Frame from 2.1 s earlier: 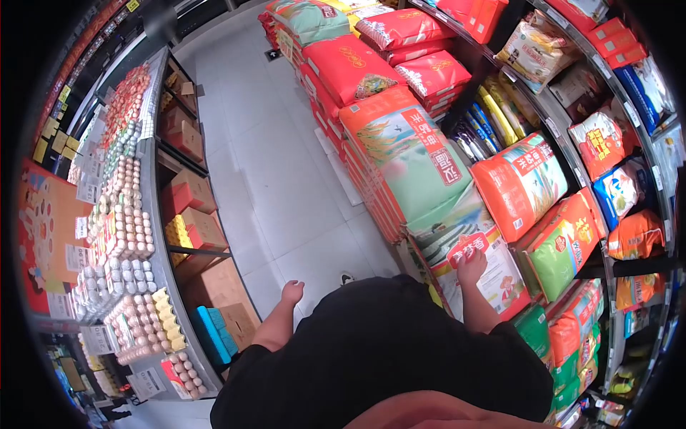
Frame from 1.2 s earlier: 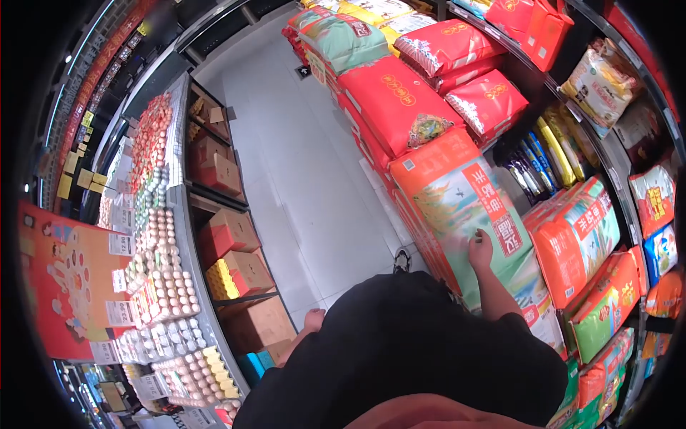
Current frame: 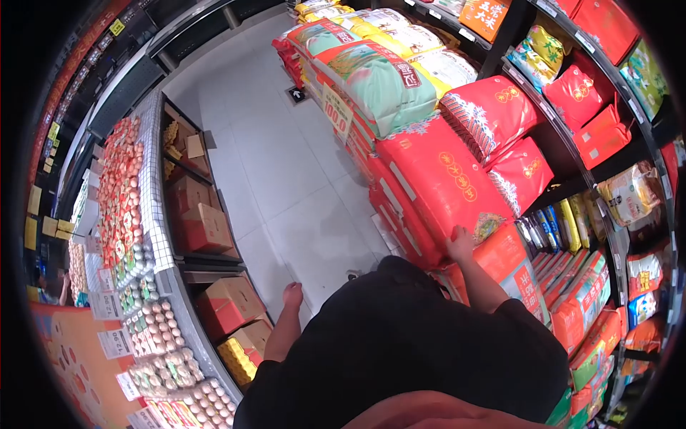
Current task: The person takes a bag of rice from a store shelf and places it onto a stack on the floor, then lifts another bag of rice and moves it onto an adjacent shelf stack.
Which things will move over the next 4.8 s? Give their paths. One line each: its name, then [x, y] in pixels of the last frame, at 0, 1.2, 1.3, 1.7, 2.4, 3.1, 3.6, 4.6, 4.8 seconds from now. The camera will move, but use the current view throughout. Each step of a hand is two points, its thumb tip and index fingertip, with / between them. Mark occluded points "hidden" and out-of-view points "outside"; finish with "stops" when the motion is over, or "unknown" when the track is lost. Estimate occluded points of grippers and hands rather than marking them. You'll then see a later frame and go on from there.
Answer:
left hand: [299, 283]/[295, 282] [284, 169]/[279, 172] [288, 164]/[282, 167] [280, 134]/[279, 139] outside outside outside outside outside
right hand: [448, 238]/[459, 225] [384, 76]/[394, 69] [382, 64]/[394, 60] [383, 63]/[398, 60] [383, 64]/[397, 62] outside outside stops

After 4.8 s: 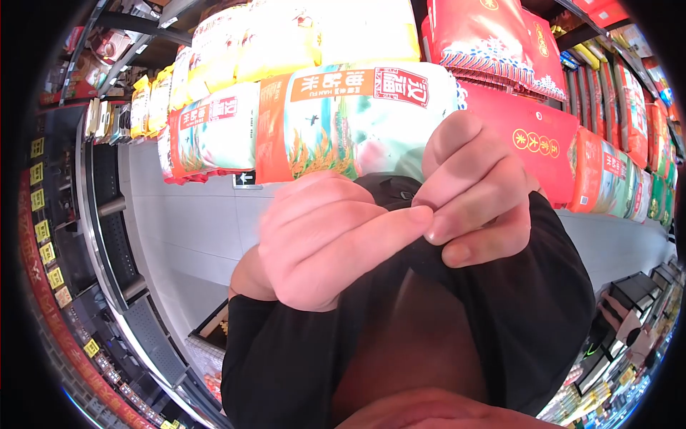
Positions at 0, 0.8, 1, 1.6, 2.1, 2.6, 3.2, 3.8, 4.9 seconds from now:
left hand: [391, 241]/[413, 206] [411, 239]/[406, 229] [402, 237]/[395, 231] [401, 207]/[420, 164] [399, 239]/[354, 231] [404, 262]/[382, 280] [342, 257]/[299, 252] [351, 264]/[340, 270] [357, 238]/[353, 267]
right hand: [442, 241]/[445, 257] [448, 235]/[451, 249] [450, 232]/[454, 247] [434, 225]/[445, 246] [427, 221]/[441, 244] [432, 232]/[445, 250] [430, 243]/[445, 250] [419, 250]/[431, 259] [399, 244]/[427, 262]

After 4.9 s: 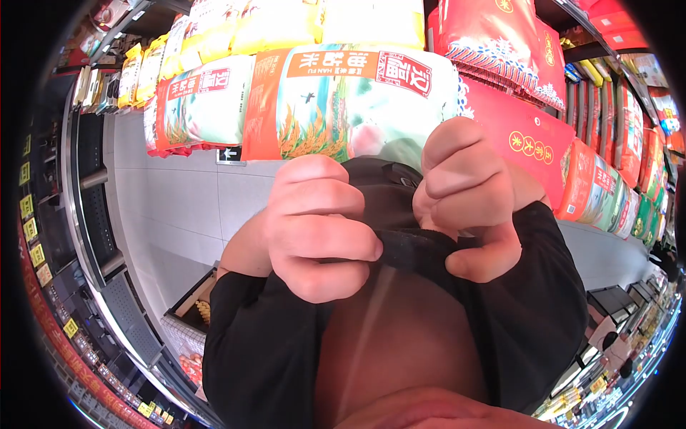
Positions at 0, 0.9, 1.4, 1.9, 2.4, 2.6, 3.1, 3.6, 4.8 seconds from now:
left hand: [364, 232]/[361, 265] [345, 288]/[350, 295] [281, 117]/[273, 107] [276, 105]/[259, 93] [275, 112]/[259, 95] [266, 121]/[253, 101] stops
right hand: [415, 243]/[446, 265] [404, 122]/[418, 124] [442, 70]/[442, 65] [404, 87]/[420, 72] [420, 98]/[444, 95] [427, 128]/[446, 131] [430, 132]/[445, 136] stops

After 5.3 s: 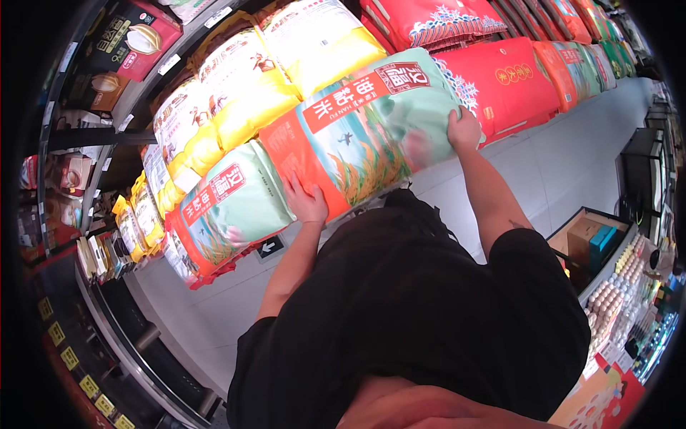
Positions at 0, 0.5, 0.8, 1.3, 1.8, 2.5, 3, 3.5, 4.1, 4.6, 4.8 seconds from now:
left hand: [316, 186]/[292, 172] [316, 185]/[292, 172] [315, 186]/[291, 173] [336, 212]/[311, 207] [360, 287]/[352, 289] [364, 331]/[364, 329] [361, 332]/[363, 331] [302, 329]/[307, 328] [237, 280]/[234, 277] [204, 267]/[185, 258] [207, 265]/[185, 250]
right hand: [453, 111]/[462, 107] [454, 111]/[462, 107] [454, 111]/[463, 107] [438, 111]/[437, 88] [329, 160]/[315, 140] [324, 170]/[316, 147] [315, 176]/[316, 147] [315, 167]/[313, 144] [312, 164]/[310, 143] [285, 221]/[294, 196] [290, 223]/[299, 195]

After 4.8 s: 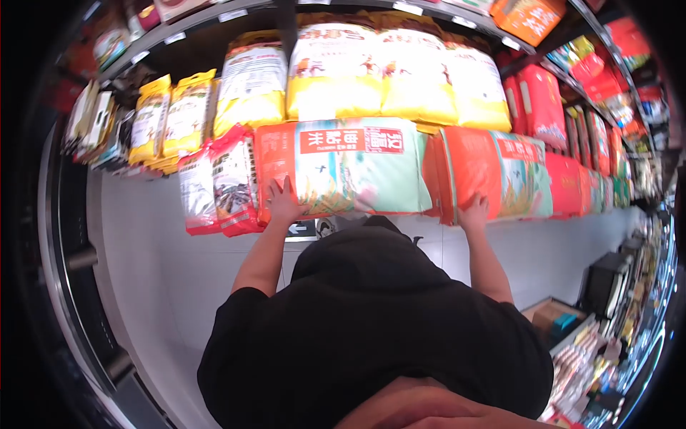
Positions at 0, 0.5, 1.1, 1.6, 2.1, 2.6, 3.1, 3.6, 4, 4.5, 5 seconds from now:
left hand: [308, 209]/[285, 176] [309, 207]/[286, 176] [305, 209]/[286, 177] [302, 209]/[285, 176] [302, 209]/[285, 177] [303, 210]/[287, 176] [307, 211]/[289, 178] [415, 228]/[415, 205] [471, 225]/[466, 204] [500, 154]/[494, 140] [487, 135]/[473, 125]
right hand: [458, 209]/[481, 192] [457, 209]/[481, 191] [456, 207]/[481, 190] [456, 206]/[480, 191] [455, 207]/[480, 190] [455, 206]/[478, 196] [424, 291]/[429, 296] [441, 302]/[443, 300] [446, 330]/[443, 331] [489, 297]/[483, 296] [544, 233]/[537, 236]

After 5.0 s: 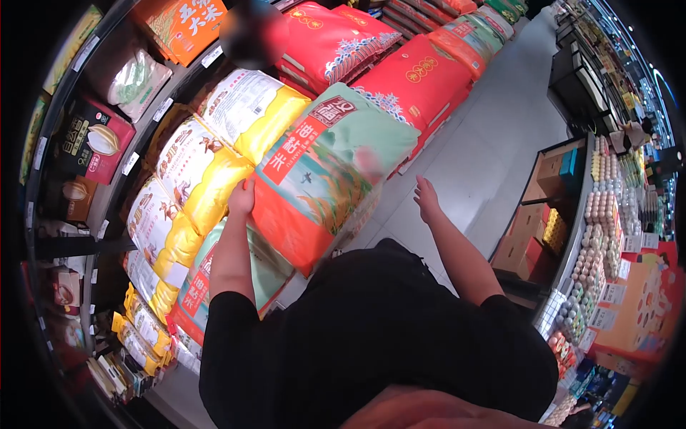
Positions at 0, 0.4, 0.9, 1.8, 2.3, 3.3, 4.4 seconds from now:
green and orange rice bag: [327, 172] [328, 176] [313, 171] [300, 168] [301, 167] [294, 163] [310, 158]
left hand: [253, 177]/[243, 179] [248, 183]/[241, 188] [252, 222]/[253, 225] [292, 221]/[290, 237] [277, 224]/[290, 216] [273, 217]/[286, 208] [305, 212]/[308, 209]
right hand: [419, 176]/[421, 179] [389, 131]/[395, 129] [338, 99]/[351, 93] [335, 139]/[336, 125] [347, 148]/[355, 137] [351, 142]/[355, 148] [370, 122]/[369, 126]

